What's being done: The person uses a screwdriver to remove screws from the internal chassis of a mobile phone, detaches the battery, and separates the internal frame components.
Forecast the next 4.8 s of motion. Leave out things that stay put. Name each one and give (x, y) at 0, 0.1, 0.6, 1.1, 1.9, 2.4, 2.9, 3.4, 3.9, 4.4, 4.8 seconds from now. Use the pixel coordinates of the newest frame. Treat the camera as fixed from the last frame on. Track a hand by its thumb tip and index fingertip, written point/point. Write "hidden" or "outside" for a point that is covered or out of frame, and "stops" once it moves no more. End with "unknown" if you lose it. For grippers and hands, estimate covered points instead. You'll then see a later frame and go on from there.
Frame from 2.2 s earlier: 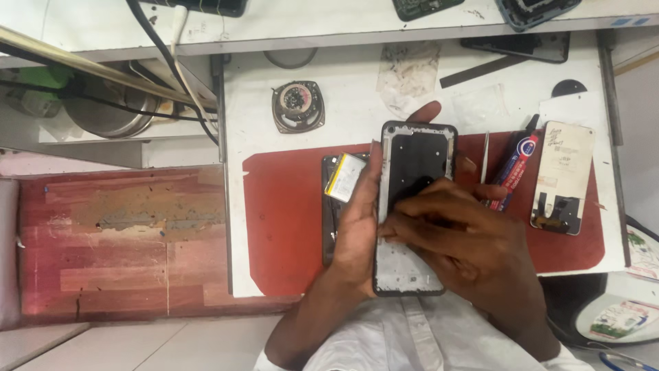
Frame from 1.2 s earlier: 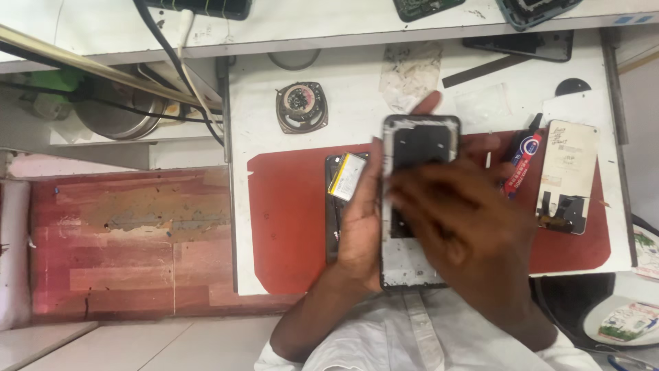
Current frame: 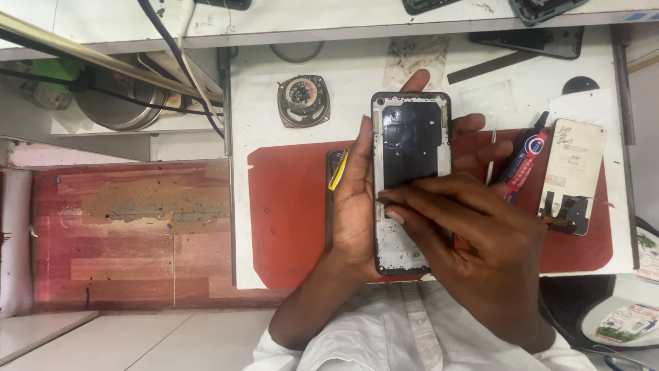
phone chassis frame with black centre: (412, 183) (411, 181) (409, 183) (398, 184) (393, 174) (391, 177) (397, 177) (390, 172) (391, 168) (399, 153) (408, 153)
small metal scraper blade: (380, 199) (379, 198) hidden hidden (369, 210) (370, 206) (371, 203) hidden hidden hidden hidden
left hand: (355, 121)/(415, 78) (357, 118)/(418, 75) (361, 124)/(409, 96) (346, 128)/(393, 98) (335, 125)/(379, 90) (337, 128)/(380, 98) (341, 124)/(388, 92) (334, 117)/(380, 88) (338, 121)/(380, 89) (335, 119)/(388, 71) (335, 112)/(469, 87)
right hand: (399, 211)/(395, 187) (397, 214)/(396, 188) (395, 237)/(386, 214) (383, 237)/(377, 221) (382, 226)/(378, 203) (378, 221)/(374, 198) (390, 216)/(387, 194) (386, 237)/(371, 219) (389, 231)/(379, 211) (407, 191)/(415, 178) (400, 197)/(402, 167)

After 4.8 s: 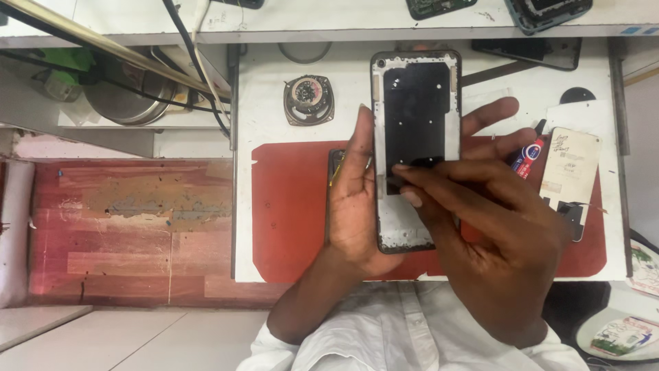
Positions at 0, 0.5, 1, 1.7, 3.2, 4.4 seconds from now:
phone chassis frame with black centre: (417, 150) (423, 162) (427, 162) (419, 163) (411, 156) (408, 163)
small metal scraper blade: hidden (385, 187) (388, 183) hidden (381, 203) hidden
left hand: (349, 108)/(478, 89) (352, 116)/(484, 108) (367, 129)/(444, 137) (362, 132)/(439, 143) (357, 125)/(437, 130) (356, 134)/(410, 106)
right hand: (408, 192)/(411, 162) (403, 201)/(414, 172) (403, 198)/(413, 172) (405, 200)/(406, 177) (396, 211)/(396, 188) (403, 238)/(391, 211)

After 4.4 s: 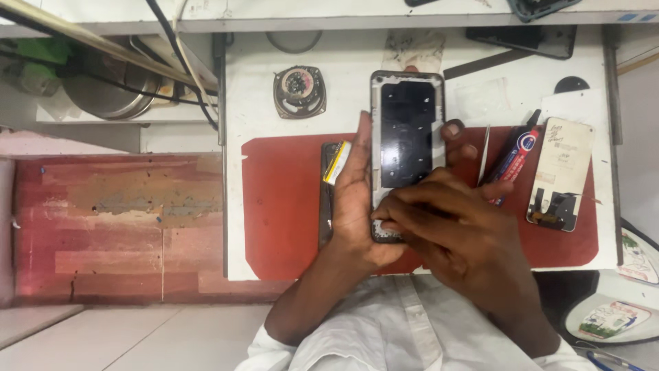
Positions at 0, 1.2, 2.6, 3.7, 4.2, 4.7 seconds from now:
phone chassis frame with black centre: (408, 157) (411, 155) (409, 156) (407, 156) (419, 160) (425, 205)
left hand: (354, 127)/(411, 98) (368, 118)/(434, 131) (358, 114)/(433, 136) (364, 126)/(427, 133) (379, 125)/(424, 141) (410, 157)/(466, 185)
right hand: (402, 234)/(390, 206) (399, 234)/(392, 207) (401, 232)/(395, 207) (403, 237)/(391, 214) (413, 245)/(390, 221) (461, 160)/(455, 157)

